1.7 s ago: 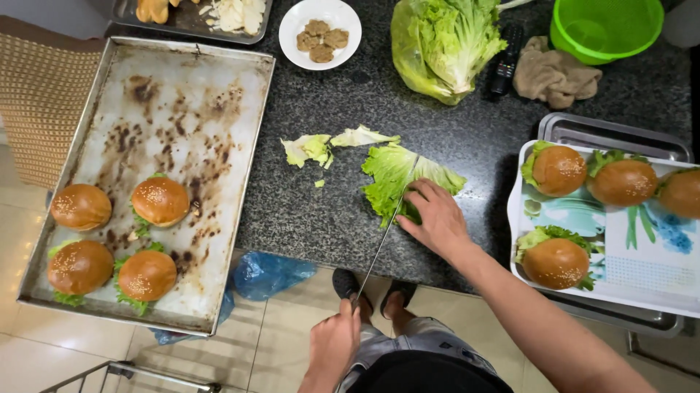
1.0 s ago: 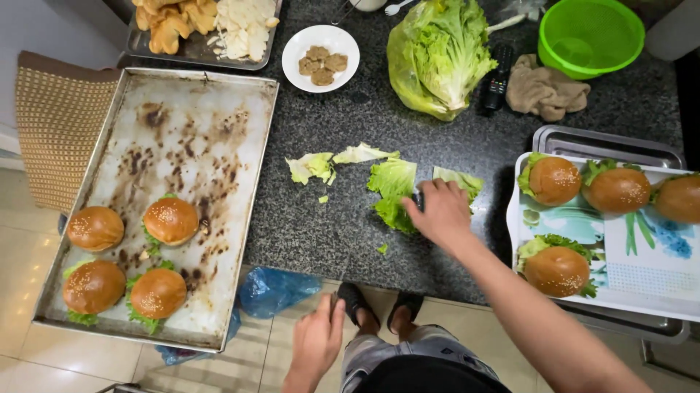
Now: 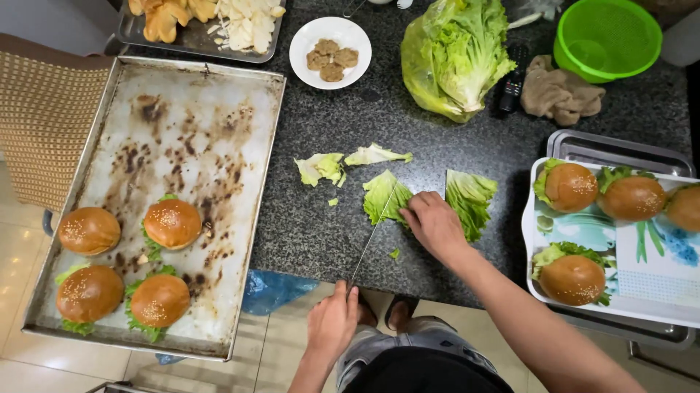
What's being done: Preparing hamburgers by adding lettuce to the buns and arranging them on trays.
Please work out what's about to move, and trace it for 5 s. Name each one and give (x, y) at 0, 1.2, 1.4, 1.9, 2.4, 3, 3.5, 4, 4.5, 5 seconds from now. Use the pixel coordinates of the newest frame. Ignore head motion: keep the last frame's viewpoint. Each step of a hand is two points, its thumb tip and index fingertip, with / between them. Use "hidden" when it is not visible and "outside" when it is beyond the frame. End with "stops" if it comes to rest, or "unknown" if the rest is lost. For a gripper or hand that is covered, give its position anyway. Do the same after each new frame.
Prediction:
long knife with wooden handle: (369, 242) (383, 247) (379, 256) (350, 299) (320, 251) (322, 254) (326, 249) (322, 255) (285, 205) (291, 210)
light green lettuce piece: (384, 196) (380, 198) (380, 198) (380, 198) (360, 202) (353, 200) (363, 196) (363, 194) (359, 196) (372, 177)
small dark green lettuce piece: (408, 218) (404, 217) (403, 216) (410, 214) (422, 214) stops
left hand: (353, 293)/(344, 296) (372, 299)/(361, 300) (367, 308)/(356, 314) (346, 327)/(337, 329) (321, 307)/(313, 309) (311, 302)/(303, 305) (311, 300)/(300, 302) (306, 312)/(295, 312) (292, 249)/(278, 242) (352, 182)/(348, 169)
right hand: (404, 213)/(412, 211) (400, 222)/(399, 203) (399, 221)/(399, 204) (399, 221)/(414, 204) (380, 199)/(360, 191) (347, 215)/(343, 208) (347, 209)/(344, 202) (350, 211)/(346, 201) (363, 204)/(372, 189) (386, 189)/(384, 166)

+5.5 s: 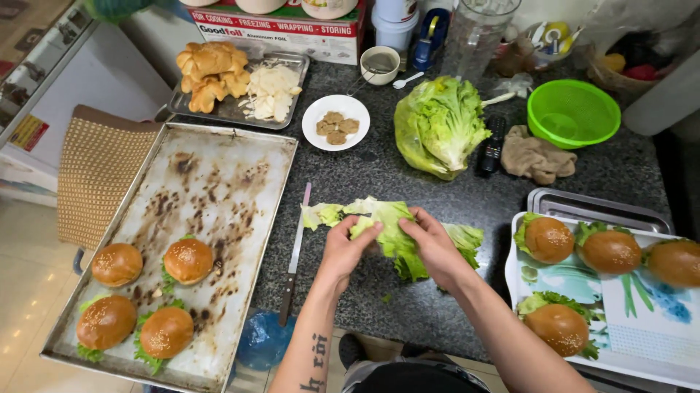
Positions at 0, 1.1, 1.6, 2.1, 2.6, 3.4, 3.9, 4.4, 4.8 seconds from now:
light green lettuce piece: (388, 226) (392, 236) (359, 219) (343, 229) (366, 224) (449, 259) (453, 266) (411, 254) (345, 264)
left hand: (383, 228)/(375, 226) (380, 216)/(383, 225) (339, 194)/(343, 204) (337, 198)/(331, 203) (356, 198)/(355, 209) (430, 249)/(420, 248) (452, 255)/(443, 242) (414, 254)/(400, 238) (348, 263)/(328, 247)
right hand: (402, 222)/(397, 218) (395, 225)/(392, 222) (408, 224)/(401, 224) (439, 223)/(431, 228) (449, 236)/(440, 238) (461, 254)/(460, 243) (465, 263)/(461, 252) (555, 239)/(578, 231) (530, 238)/(582, 224)

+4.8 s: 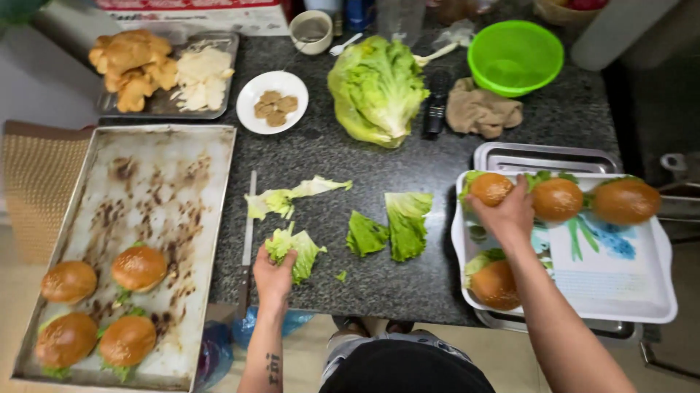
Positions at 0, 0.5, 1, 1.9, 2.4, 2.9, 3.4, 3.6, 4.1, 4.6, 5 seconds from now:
light green lettuce piece: (293, 251) (293, 261) (280, 273) stops
sesame burger bun: (490, 190) (426, 184) (349, 215) (382, 206) (376, 206) (314, 251) (242, 261) (214, 263) (156, 282) (191, 254) (270, 226)
small wilted lettuce scrap: (468, 188) (403, 187) (332, 219) (355, 219) (355, 235) (284, 265) (96, 351) outside outside hidden hidden
left hand: (294, 251)/(273, 237) (298, 266)/(268, 245) (313, 200)/(326, 191) (342, 202)/(345, 198) (348, 257)/(345, 243) (264, 276)/(264, 269) (67, 383)/(66, 374) outside outside outside (163, 294)/(159, 283)
right hand: (469, 198)/(519, 176) (403, 200)/(439, 160) (341, 253)/(352, 182) (382, 232)/(381, 176) (383, 219)/(381, 180) (330, 265)/(316, 211) (268, 265)/(248, 230) (244, 255)/(219, 240) (177, 284)/(171, 262) (217, 254)/(204, 237) (295, 237)/(284, 208)

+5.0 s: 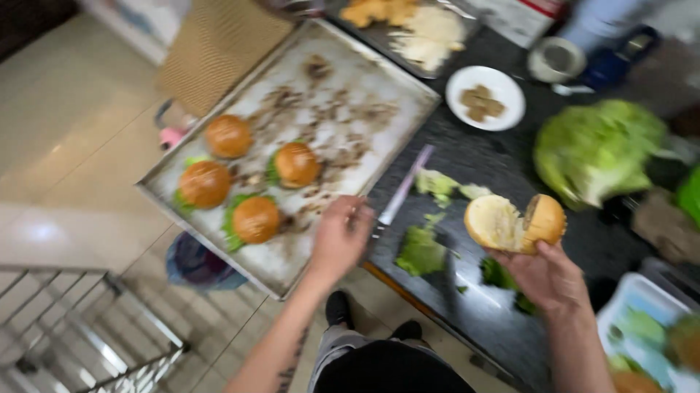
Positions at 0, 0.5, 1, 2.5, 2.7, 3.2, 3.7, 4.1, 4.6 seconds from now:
light green lettuce piece: (421, 251) (452, 253) (568, 264) (670, 309) outside outside outside outside outside
sesame burger bun: (514, 224) (595, 270) (590, 269) (697, 343) outside outside outside outside outside
sesame burger bun: (687, 341) (687, 341) (687, 341) (687, 341) (687, 341) (687, 341) (687, 341) (687, 341) outside
left hand: (363, 216)/(361, 202) (450, 255)/(438, 247) (567, 267)/(543, 265) (582, 276)/(578, 253) (596, 290)/(590, 268) (628, 334)/(625, 312) (627, 335)/(620, 312) (620, 326)/(612, 303) (547, 273)/(538, 255)
right hand: (539, 251)/(525, 214) (614, 295)/(619, 254) (585, 295)/(583, 251) outside outside outside outside outside outside

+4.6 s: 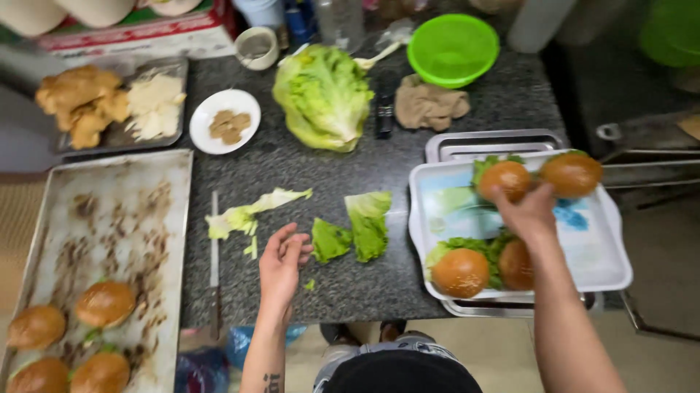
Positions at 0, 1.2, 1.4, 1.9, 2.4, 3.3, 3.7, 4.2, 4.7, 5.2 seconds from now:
sesame burger bun: (504, 181) (356, 211) (345, 214) (350, 215) (356, 230) (346, 206) (319, 225) (261, 250) (233, 244) (225, 247)
dark wilted lettuce leaf: (483, 169) (340, 208) (329, 206) (327, 215) (331, 243) (324, 228) (293, 233) (222, 260) outside outside
left hand: (299, 241)/(295, 228) (314, 197)/(320, 186) (298, 202)/(311, 196) (285, 201)/(299, 194) (308, 209)/(313, 205) (287, 250)/(289, 236) (254, 248)/(259, 240) (172, 282)/(168, 275) outside outside
right hand: (496, 190)/(536, 185) (344, 246)/(360, 175) (326, 241)/(344, 182) (335, 234)/(340, 182) (349, 249)/(336, 199) (348, 200)/(335, 196) (318, 229)/(305, 195) (253, 257)/(236, 225) (223, 253)/(213, 233) (201, 261)/(200, 247)

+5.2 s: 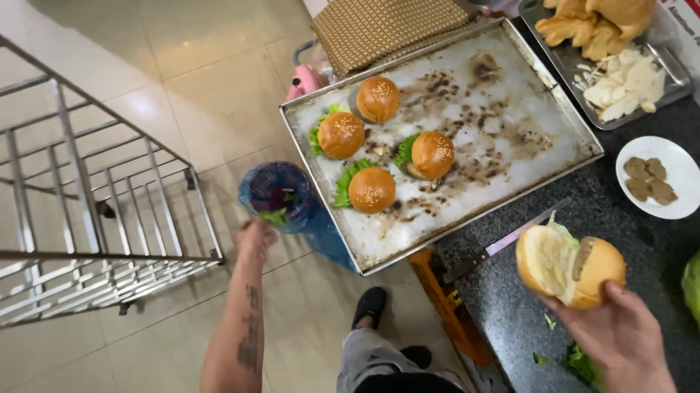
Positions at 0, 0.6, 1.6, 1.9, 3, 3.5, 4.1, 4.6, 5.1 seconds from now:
small dark green lettuce piece: (583, 366) (583, 366) (624, 370) outside outside outside outside outside outside
sesame burger bun: (570, 267) (657, 315) outside outside outside outside outside outside outside
left hand: (261, 220)/(262, 217) (264, 164)/(253, 150) (635, 378)/(636, 357) outside outside outside outside outside outside
right hand: (606, 291)/(582, 257) (699, 355)/(672, 311) outside outside outside outside outside outside outside

